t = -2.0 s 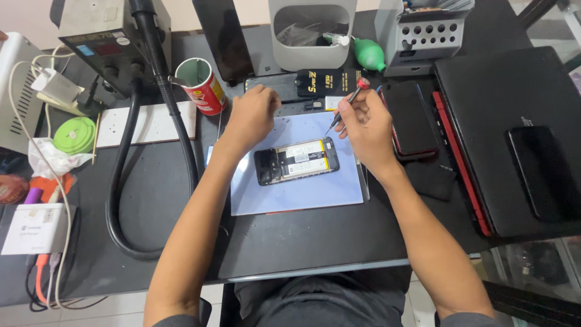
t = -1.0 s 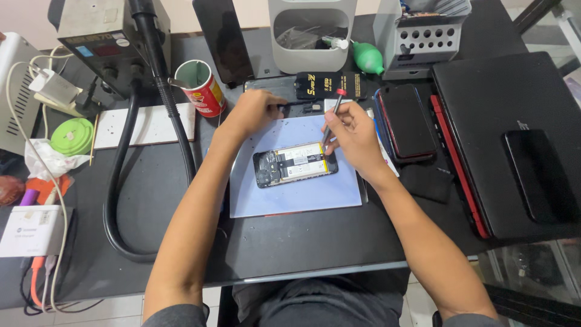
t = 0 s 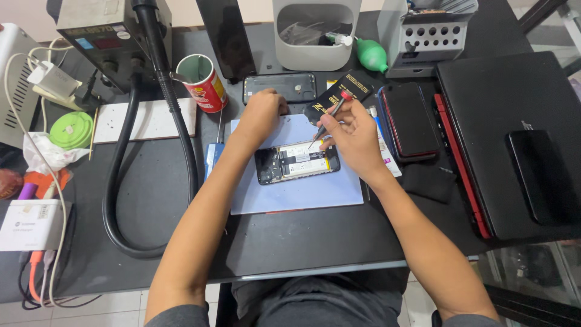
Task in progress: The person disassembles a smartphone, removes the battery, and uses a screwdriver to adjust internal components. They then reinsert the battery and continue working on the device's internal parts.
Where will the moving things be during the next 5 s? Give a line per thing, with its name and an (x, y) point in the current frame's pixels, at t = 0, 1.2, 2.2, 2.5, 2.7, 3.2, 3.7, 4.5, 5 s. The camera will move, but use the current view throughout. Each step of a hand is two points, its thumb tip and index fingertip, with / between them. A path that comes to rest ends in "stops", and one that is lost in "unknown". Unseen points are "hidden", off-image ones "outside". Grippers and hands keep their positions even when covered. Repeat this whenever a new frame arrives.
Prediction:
precision screwdriver with red cap: (330, 118) (335, 114) (335, 114) (335, 113) (336, 113) (335, 113) (338, 112) (339, 116) (349, 108)
left hand: (280, 108)/(284, 108) (275, 113)/(276, 106) (272, 106)/(278, 106) (282, 101)/(286, 99) (283, 102)/(285, 101) (277, 107)/(278, 108) (279, 94)/(280, 90) (279, 123)/(281, 121) (302, 120)/(306, 124)
right hand: (326, 119)/(329, 111) (330, 114)/(334, 107) (330, 114)/(335, 107) (331, 113)/(336, 107) (332, 112)/(337, 107) (331, 112)/(335, 106) (333, 112)/(338, 106) (336, 115)/(339, 110) (350, 106)/(354, 98)

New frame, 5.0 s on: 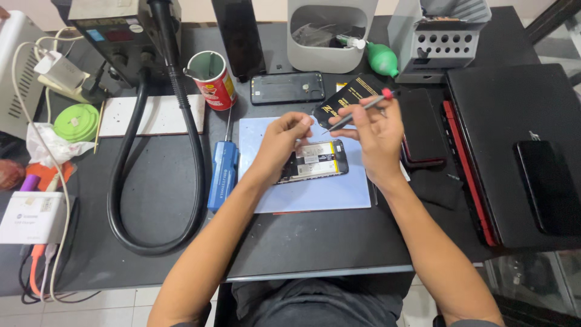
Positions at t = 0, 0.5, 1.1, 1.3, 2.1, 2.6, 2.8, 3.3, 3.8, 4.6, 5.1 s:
precision screwdriver with red cap: (357, 112) (364, 113) (355, 124) (357, 121) (359, 123) (357, 124) (365, 119) (381, 108) (361, 115) (351, 128) (353, 124)
left hand: (308, 121)/(312, 125) (319, 126)/(326, 131) (312, 121)/(319, 124) (315, 122)/(322, 125) (312, 120)/(318, 124) (311, 120)/(319, 122) (311, 117)/(328, 117) (324, 131)/(329, 135) (338, 176)/(335, 149) stops
right hand: (358, 110)/(362, 102) (366, 111)/(370, 103) (346, 127)/(359, 117) (349, 123)/(362, 116) (352, 123)/(364, 116) (350, 124)/(363, 117) (358, 117)/(370, 113) (383, 102)/(391, 100) (354, 116)/(375, 87) (343, 130)/(358, 105) (344, 124)/(361, 98)

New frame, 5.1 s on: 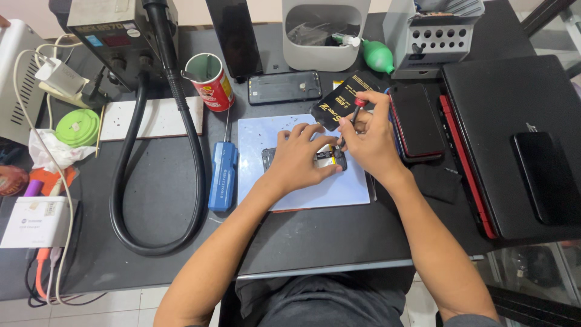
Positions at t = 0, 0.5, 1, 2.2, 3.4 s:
precision screwdriver with red cap: (351, 122) (350, 122) (370, 113) (374, 111) (348, 124)
left hand: (340, 173)/(334, 144) (340, 173)/(335, 145) (342, 165)/(339, 159) (332, 141)/(329, 132) (328, 142)/(326, 132)
right hand: (343, 122)/(359, 95) (343, 122)/(358, 96) (363, 107)/(386, 82) (370, 104)/(400, 84) (338, 126)/(362, 105)

